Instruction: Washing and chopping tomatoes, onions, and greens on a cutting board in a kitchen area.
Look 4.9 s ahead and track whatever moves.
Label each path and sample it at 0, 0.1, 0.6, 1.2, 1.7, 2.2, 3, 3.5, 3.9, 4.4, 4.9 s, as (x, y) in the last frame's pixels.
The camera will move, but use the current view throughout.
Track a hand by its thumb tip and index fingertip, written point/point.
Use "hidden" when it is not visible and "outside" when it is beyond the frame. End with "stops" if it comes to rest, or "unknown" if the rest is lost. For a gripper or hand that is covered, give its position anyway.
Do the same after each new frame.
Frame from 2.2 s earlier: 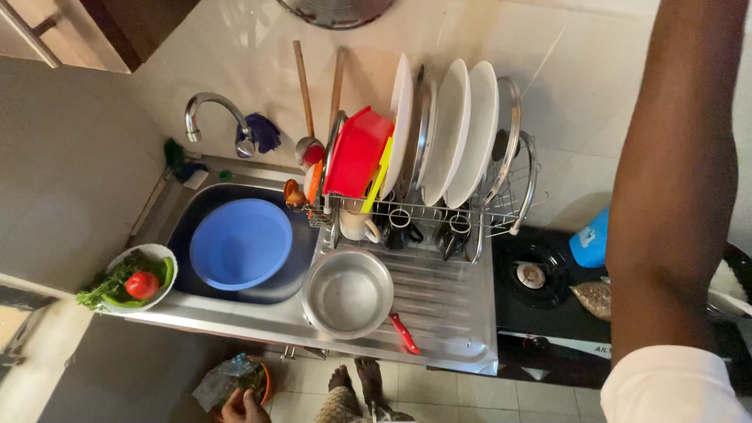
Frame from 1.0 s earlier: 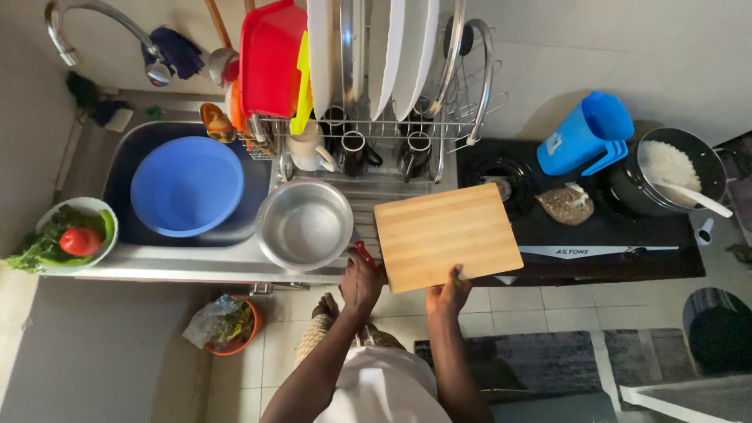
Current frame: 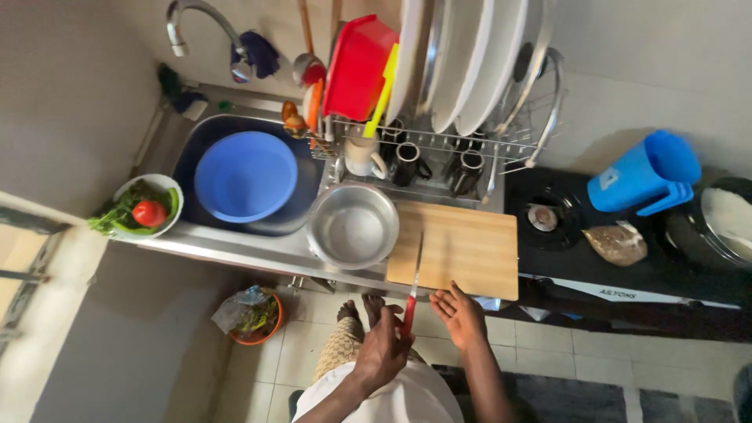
red-handled knife: (415, 288) (419, 289) (432, 279) (436, 273) (443, 271) (446, 271) (520, 272) (517, 274) (518, 284) (509, 281) (505, 274)
white bowl: (146, 206) (146, 206) (146, 206) (147, 203) (154, 201) (274, 219) (470, 254) (470, 247) stops
red tomato: (149, 213) (149, 213) (149, 213) (151, 209) (158, 208) (266, 231) (462, 259) (480, 261) (476, 255) (484, 271) (448, 223)
bunch of leafy greens: (120, 208) (120, 208) (120, 208) (121, 208) (127, 203) (260, 193) (468, 230) stops
green pepper halves: (155, 222) (155, 222) (155, 222) (164, 209) (171, 209) (280, 236) (473, 270) (472, 263) (471, 256) stops
left hand: (411, 336)/(400, 319) (412, 337)/(403, 316) (210, 225)/(185, 232) (159, 219)/(154, 218) (168, 230)/(164, 228) (247, 247)/(249, 241) (435, 262)/(431, 257) (474, 273)/(471, 249) (468, 265)/(469, 240) (480, 276)/(481, 252) (448, 238)/(436, 212)
right hand: (451, 284)/(440, 291) (437, 288)/(420, 299) (426, 291)/(424, 287) (430, 285)/(428, 283) (437, 285)/(435, 282) (430, 290)/(433, 294) (488, 277)/(497, 275) (489, 278)/(499, 280) (493, 284)/(497, 284) (479, 278)/(490, 278) (481, 271)/(487, 276)

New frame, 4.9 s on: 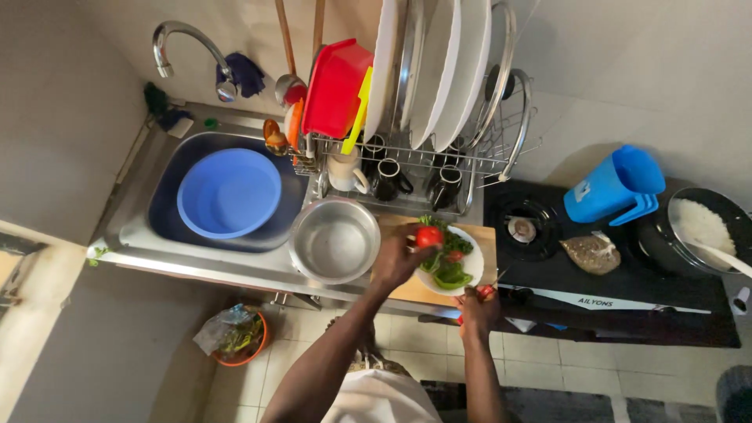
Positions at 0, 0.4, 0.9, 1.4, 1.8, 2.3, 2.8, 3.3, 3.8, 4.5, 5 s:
red-handled knife: (490, 286) (509, 296) (515, 301) (532, 312) (524, 307) (529, 310) (528, 321) (538, 322) (539, 325) (535, 326) (529, 325)
red tomato: (429, 237) (343, 237) stops
bunch of leafy greens: (449, 240) (449, 240) (452, 244) (438, 238) (438, 238) (438, 238) (438, 238) (438, 238) (448, 245) (436, 242) (402, 245)
left hand: (432, 252)/(419, 227) (344, 246)/(335, 232) (430, 247)/(436, 239) (370, 228)/(376, 220) (358, 237)/(358, 232) (356, 210)/(357, 206) (400, 218)/(399, 209) (420, 232)/(427, 211) (439, 237)/(442, 226) (431, 227)/(438, 222) (416, 236)/(418, 235)
right hand: (467, 283)/(473, 288) (484, 287)/(491, 293) (491, 294)/(496, 300) (505, 303)/(509, 307) (500, 303)/(504, 306) (503, 305)/(504, 306) (501, 312)/(509, 316) (509, 315)/(515, 319) (511, 317)/(518, 321) (513, 318)/(515, 320) (505, 313)/(514, 320)

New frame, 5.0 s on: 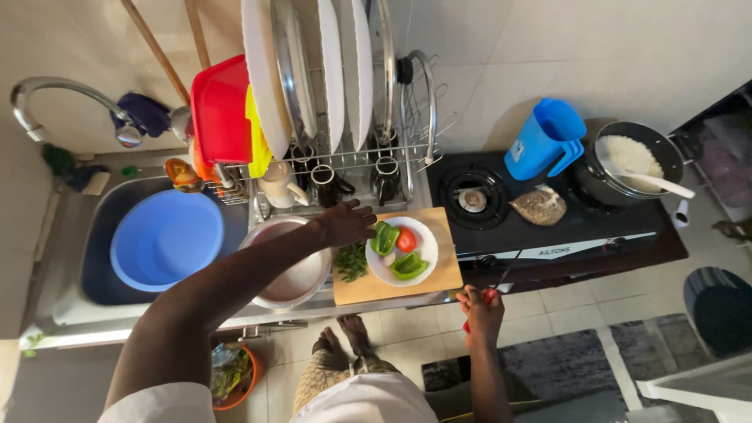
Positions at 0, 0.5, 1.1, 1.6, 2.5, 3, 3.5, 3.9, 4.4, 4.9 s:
red-handled knife: (492, 291) (481, 279) (454, 270) (446, 268) (444, 269) (444, 269) (445, 269) (445, 266) (441, 262) (438, 262)
red tomato: (405, 240) (412, 243) (410, 232) (408, 222) (295, 271) stops
green pepper halves: (398, 255) (398, 255) (398, 255) (398, 255) (398, 255) (397, 263) (406, 267) (407, 270) (282, 268) (262, 278)
left hand: (367, 232)/(369, 231) (410, 243)/(411, 238) (414, 250)/(411, 229) (417, 228)/(399, 221) (345, 251)/(329, 231) (388, 239)/(390, 235) (406, 259)/(408, 240) (410, 260)/(408, 233) (275, 263)/(258, 246) (386, 266)/(389, 241)
right hand: (468, 286)/(478, 290) (458, 278)/(467, 281) (434, 267)/(442, 272) (426, 269)/(434, 271) (423, 269)/(432, 273) (423, 269)/(430, 273) (425, 270)/(432, 273) (426, 267)/(432, 270) (423, 262)/(429, 266) (418, 269)/(426, 270)

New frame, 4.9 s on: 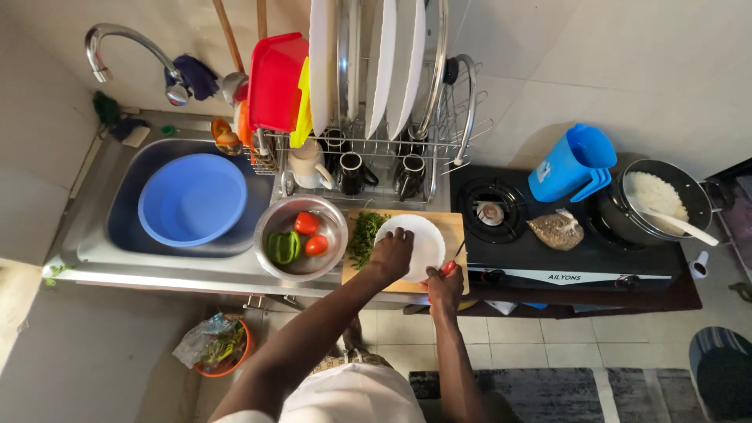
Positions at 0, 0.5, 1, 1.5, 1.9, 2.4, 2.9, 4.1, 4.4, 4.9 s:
red-handled knife: (452, 261) (454, 264) (468, 270) (360, 244) (414, 254) stops
white bowl: (410, 248) (410, 248) (420, 251) (295, 251) (207, 257) (195, 272) (214, 266) (197, 204) (222, 213) (221, 195)
steel bowl: (301, 239) (301, 239) (301, 239) (301, 239) (301, 239) (298, 236) (277, 227) (304, 237) stops
red tomato: (307, 222) (307, 222) (307, 222) (307, 222) (307, 222) (307, 222) (281, 217) (300, 226) stops
red tomato: (315, 244) (315, 244) (315, 244) (315, 244) (315, 244) (315, 244) (295, 242) (316, 259) stops
green pepper halves: (283, 247) (283, 247) (283, 247) (283, 247) (283, 247) (283, 247) (258, 234) (283, 248) stops
small peeled onions: (396, 241) (400, 243) (374, 239) (345, 235) (321, 231) (321, 231) (297, 220) (324, 237) stops
left hand: (399, 258)/(405, 235) (412, 257)/(414, 249) (320, 238)/(314, 217) (273, 243)/(278, 240) (175, 254)/(187, 261) (164, 276)/(173, 281) (184, 270)/(197, 272) (162, 208)/(169, 206) (186, 217)/(199, 222) (196, 193)/(189, 188)
right hand: (430, 266)/(438, 268) (430, 266)/(440, 269) (439, 268)/(452, 272) (348, 247)/(359, 254) (413, 266)/(425, 261) (314, 251)/(332, 247) (301, 242)/(328, 213) (320, 256)/(337, 243) (319, 258)/(334, 246) (324, 254)/(334, 256)

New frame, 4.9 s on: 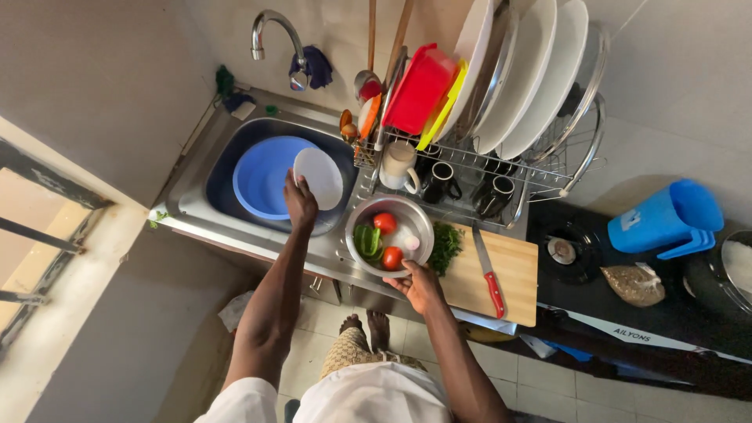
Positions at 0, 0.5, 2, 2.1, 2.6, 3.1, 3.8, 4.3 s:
red-handled knife: (489, 273) (489, 273) (539, 308) (573, 323) (609, 320) (589, 315) (575, 329) (555, 304)
white bowl: (318, 179) (336, 172) (510, 272) (524, 279) (573, 285) (565, 281) stops
left hand: (299, 173)/(291, 167) (337, 173)/(330, 158) (474, 254)/(463, 251) (488, 265)/(483, 259) (530, 325)/(526, 284) (489, 313)/(503, 292) (405, 248)/(402, 232) (398, 244)/(393, 242)
right hand: (401, 256)/(407, 259) (403, 259)/(417, 264) (537, 321)/(531, 318) (555, 322)/(551, 330) (571, 304)/(579, 317) (564, 291)/(571, 308) (557, 322)/(554, 334) (536, 305)/(532, 318)

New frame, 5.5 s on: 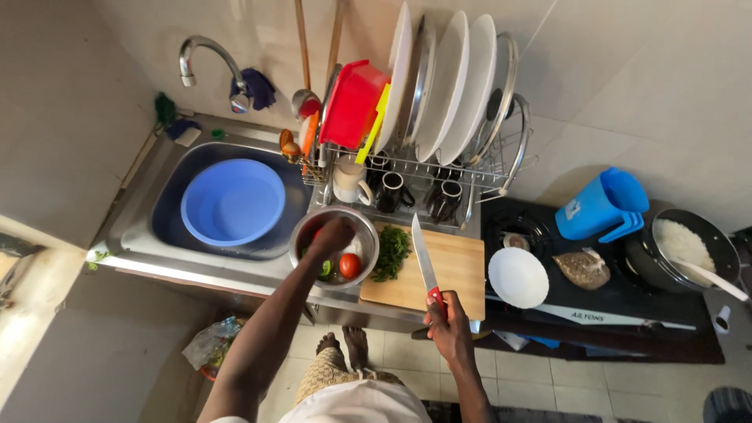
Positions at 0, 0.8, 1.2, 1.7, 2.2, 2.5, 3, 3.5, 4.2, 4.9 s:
red-handled knife: (430, 282) (378, 255) (374, 254) (352, 238) (388, 272) (415, 269) (434, 270) (442, 268) (490, 292) (456, 289)
small peeled onions: hidden hidden hidden hidden hidden hidden hidden (353, 220) (415, 245) (444, 264)
left hand: (348, 229)/(346, 234) (357, 213)/(360, 221) (358, 217)/(363, 221) (366, 233)/(366, 234) (357, 233)/(351, 234) (366, 247)/(365, 232) (351, 247)/(351, 245) (350, 226)/(358, 215) (419, 250)/(424, 246) (436, 270)/(448, 260)
right hand: (430, 296)/(429, 303) (382, 269)/(382, 258) (374, 273)/(377, 256) (362, 279)/(353, 247) (402, 309)/(391, 278) (420, 296)/(418, 272) (440, 291)/(441, 276) (447, 288)/(448, 273) (483, 298)/(479, 306) (449, 323)/(462, 287)

